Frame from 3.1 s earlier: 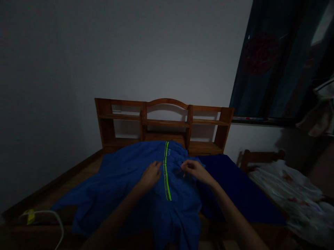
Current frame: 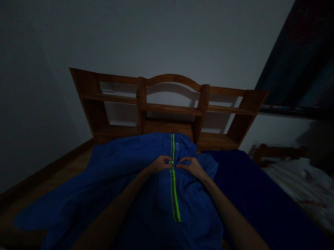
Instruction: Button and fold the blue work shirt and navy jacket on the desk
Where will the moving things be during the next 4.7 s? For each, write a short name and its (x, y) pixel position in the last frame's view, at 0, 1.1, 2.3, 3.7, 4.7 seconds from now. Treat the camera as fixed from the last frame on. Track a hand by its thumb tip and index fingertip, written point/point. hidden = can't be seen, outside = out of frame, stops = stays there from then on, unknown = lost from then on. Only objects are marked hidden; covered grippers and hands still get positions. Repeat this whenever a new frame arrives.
blue work shirt with neon stripe: (146, 191) (146, 192) (157, 189) (156, 192) (157, 192)
right hand: (179, 165)/(178, 163) (179, 164)/(178, 160) (197, 154)/(196, 152) (180, 162)/(180, 161) (179, 165)/(179, 161)

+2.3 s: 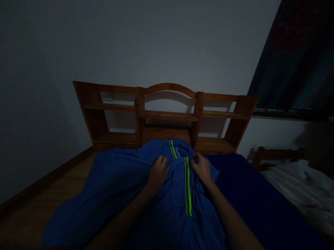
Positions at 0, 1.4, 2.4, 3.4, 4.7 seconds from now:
left hand: (170, 166)/(169, 164) (173, 170)/(174, 170) unknown
right hand: (194, 159)/(193, 156) (176, 167)/(177, 166) (176, 169)/(176, 166) stops

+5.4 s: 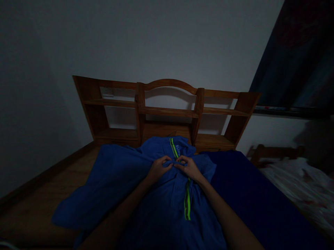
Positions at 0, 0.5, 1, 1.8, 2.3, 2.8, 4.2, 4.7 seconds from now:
blue work shirt with neon stripe: (154, 193) (157, 191) (160, 185) (157, 189) stops
left hand: (172, 164)/(172, 161) (170, 164)/(169, 157) (168, 163)/(164, 164) (169, 163)/(171, 165) unknown
right hand: (176, 165)/(176, 163) (184, 157)/(181, 155) (194, 153)/(192, 151) (175, 162)/(174, 161) (175, 166)/(174, 165) (175, 167)/(174, 165) stops

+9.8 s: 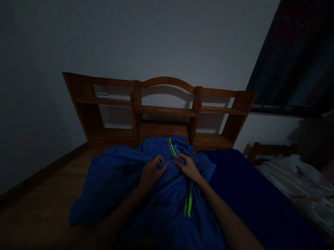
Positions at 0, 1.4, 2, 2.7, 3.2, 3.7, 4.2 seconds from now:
left hand: (168, 164)/(165, 161) (167, 163)/(168, 164) (169, 164)/(170, 162) (170, 165)/(172, 164) (170, 165)/(172, 166) (169, 166)/(171, 165) (169, 164)/(169, 164)

